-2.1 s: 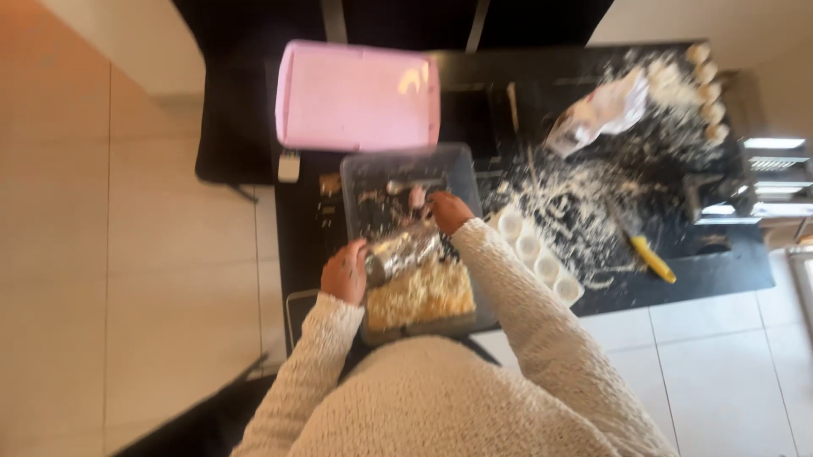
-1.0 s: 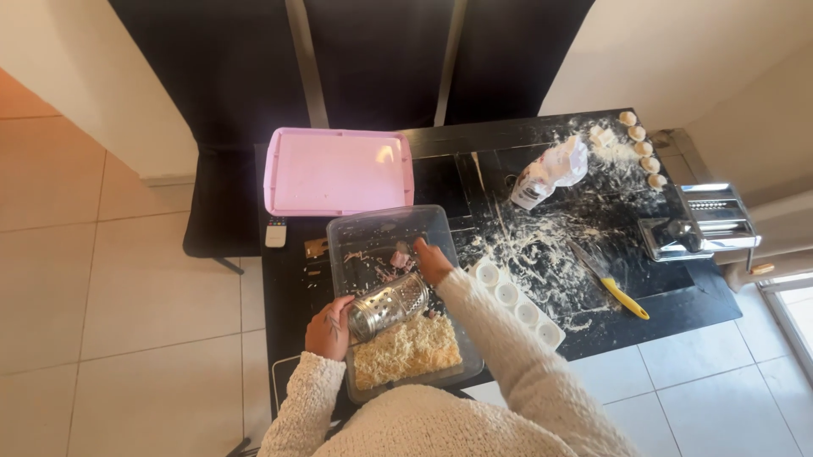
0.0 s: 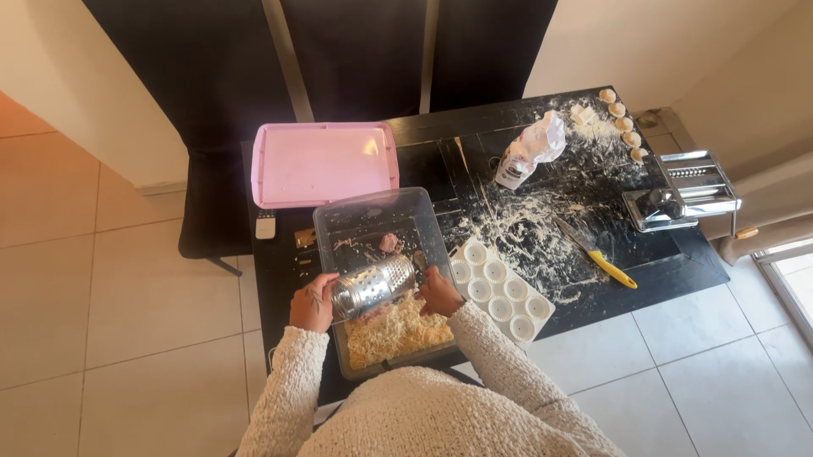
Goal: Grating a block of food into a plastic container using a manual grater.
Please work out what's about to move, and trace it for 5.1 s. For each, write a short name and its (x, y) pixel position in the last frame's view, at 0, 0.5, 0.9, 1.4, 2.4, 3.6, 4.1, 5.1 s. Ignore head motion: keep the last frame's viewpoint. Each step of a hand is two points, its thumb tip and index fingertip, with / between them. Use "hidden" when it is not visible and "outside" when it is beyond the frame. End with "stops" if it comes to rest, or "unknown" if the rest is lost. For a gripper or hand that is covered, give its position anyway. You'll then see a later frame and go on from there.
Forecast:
right hand: (423, 286)/(425, 279) (430, 284)/(426, 276) (433, 277)/(422, 267) (430, 279)/(419, 274) (436, 278)/(428, 274) (435, 272)/(427, 268) (430, 270)/(421, 267) (440, 268)/(433, 265)

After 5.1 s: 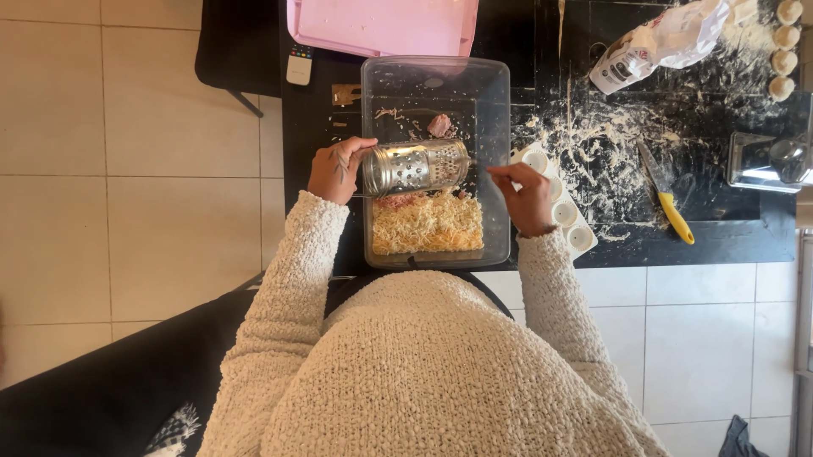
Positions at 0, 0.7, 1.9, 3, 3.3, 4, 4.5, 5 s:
small metal spoon: (479, 171) (479, 172) (426, 102) (433, 99) stops
pink chunk of ham: (438, 126) (438, 126) (438, 126) (452, 132) (452, 165) (460, 160) stops
left hand: (363, 153)/(371, 143) (365, 155)/(374, 145) (387, 167)/(387, 164) (379, 159)/(378, 157) (376, 160)/(381, 153) (375, 155)/(377, 150) stops
right hand: (495, 175)/(488, 169) (497, 180)/(492, 172) (442, 102)/(433, 96) (438, 135)/(447, 118) (445, 163)/(452, 151) (446, 154)/(458, 144) (445, 156)/(456, 143) (447, 153)/(463, 138)

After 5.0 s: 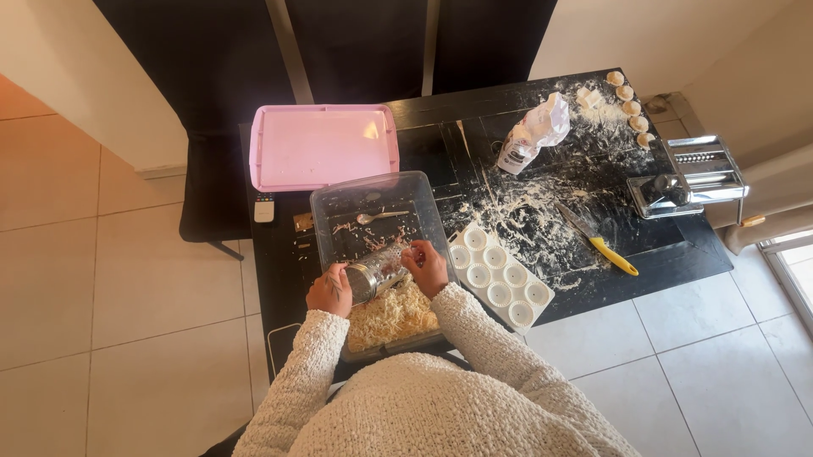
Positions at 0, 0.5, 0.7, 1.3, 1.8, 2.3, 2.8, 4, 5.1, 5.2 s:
right hand: (402, 257)/(412, 242) (401, 258)/(408, 247) (402, 259)/(408, 248) (402, 260)/(407, 250) (402, 260)/(407, 250) (401, 261)/(406, 250) (401, 262)/(406, 251) (402, 261)/(404, 251) (400, 263)/(391, 255) (401, 261)/(392, 253)

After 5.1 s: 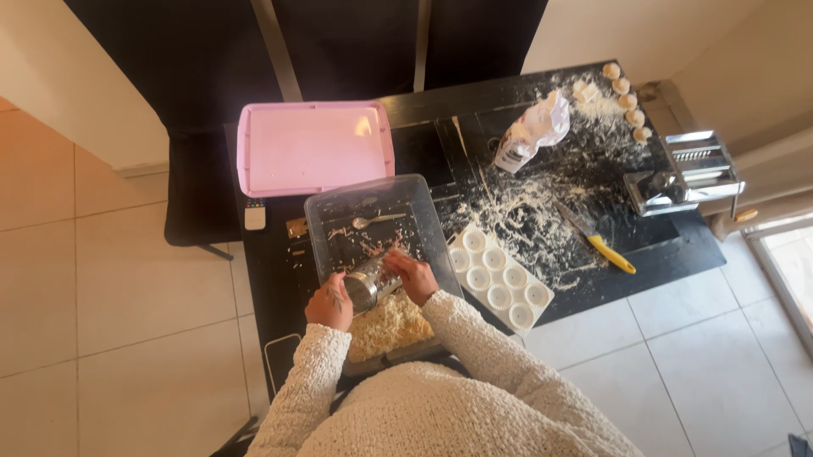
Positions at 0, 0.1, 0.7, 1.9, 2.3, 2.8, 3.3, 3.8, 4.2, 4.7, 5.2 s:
left hand: (341, 280)/(343, 276) (341, 281)/(343, 275) (342, 280)/(343, 276) (360, 286)/(335, 262) (353, 288)/(334, 262) (350, 292)/(340, 268) (350, 289)/(340, 270) (348, 289)/(340, 273) (348, 291)/(339, 276) (349, 289)/(342, 274) (337, 285)/(342, 271)
right hand: (396, 265)/(386, 257) (397, 264)/(388, 255) (403, 244)/(405, 235) (400, 263)/(398, 249) (401, 263)/(397, 249) (398, 263)/(394, 249) (397, 261)/(392, 248) (395, 263)/(390, 249) (395, 266)/(390, 253) (395, 258)/(391, 248) (388, 258)/(383, 249)

